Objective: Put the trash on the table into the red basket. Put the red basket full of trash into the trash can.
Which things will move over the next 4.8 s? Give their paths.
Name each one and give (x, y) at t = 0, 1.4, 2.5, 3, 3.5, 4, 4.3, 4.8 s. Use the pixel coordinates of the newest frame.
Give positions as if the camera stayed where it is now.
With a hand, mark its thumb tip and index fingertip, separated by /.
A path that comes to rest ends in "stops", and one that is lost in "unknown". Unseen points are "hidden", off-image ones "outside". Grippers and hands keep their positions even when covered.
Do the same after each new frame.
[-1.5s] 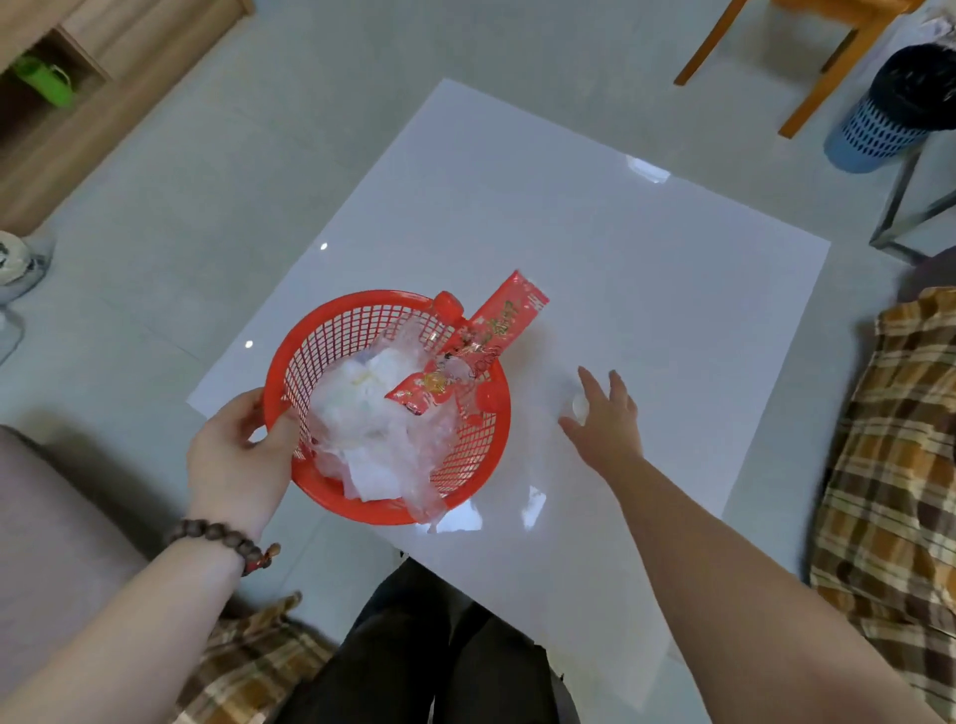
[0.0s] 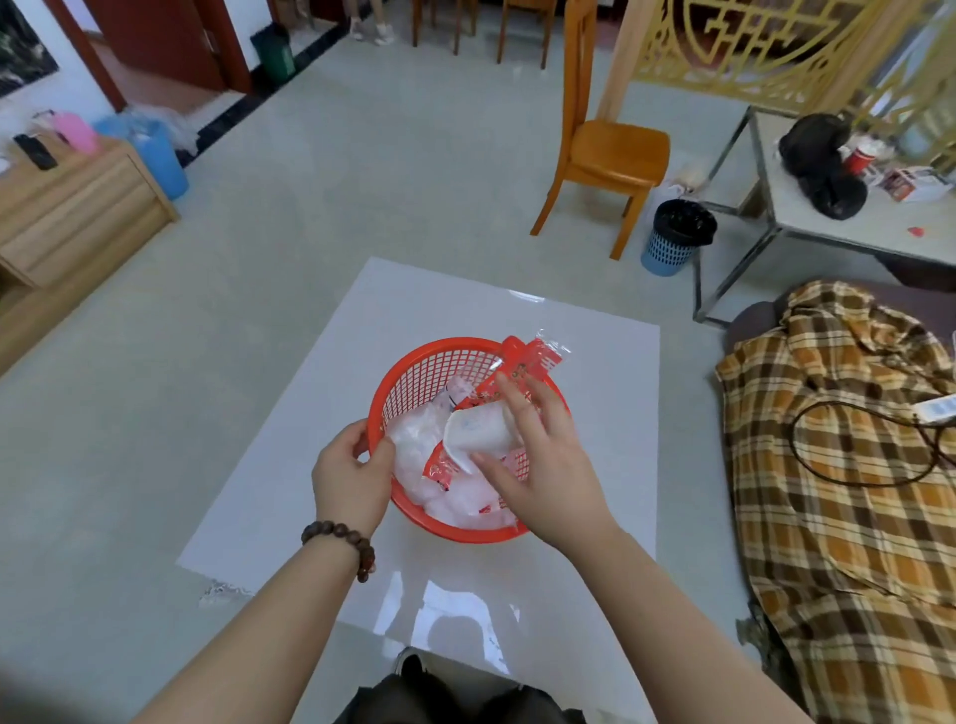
red plastic basket: (468, 437) (872, 653) outside (887, 301) (838, 194) (799, 156) (754, 157) (699, 218)
white paper cup: (481, 433) (910, 660) outside (910, 301) (855, 192) (812, 155) (764, 156) (707, 218)
left hand: (384, 434)/(392, 425) (771, 604)/(791, 616) (894, 495)/(900, 499) (832, 298)/(836, 296) (798, 192)/(793, 193) (764, 149)/(763, 152) (722, 147)/(719, 156) (671, 211)/(668, 219)
right hand: (476, 450)/(499, 373) outside outside (955, 323)/outside (890, 200)/(894, 184) (841, 165)/(843, 152) (790, 162)/(795, 155) (727, 219)/(732, 217)

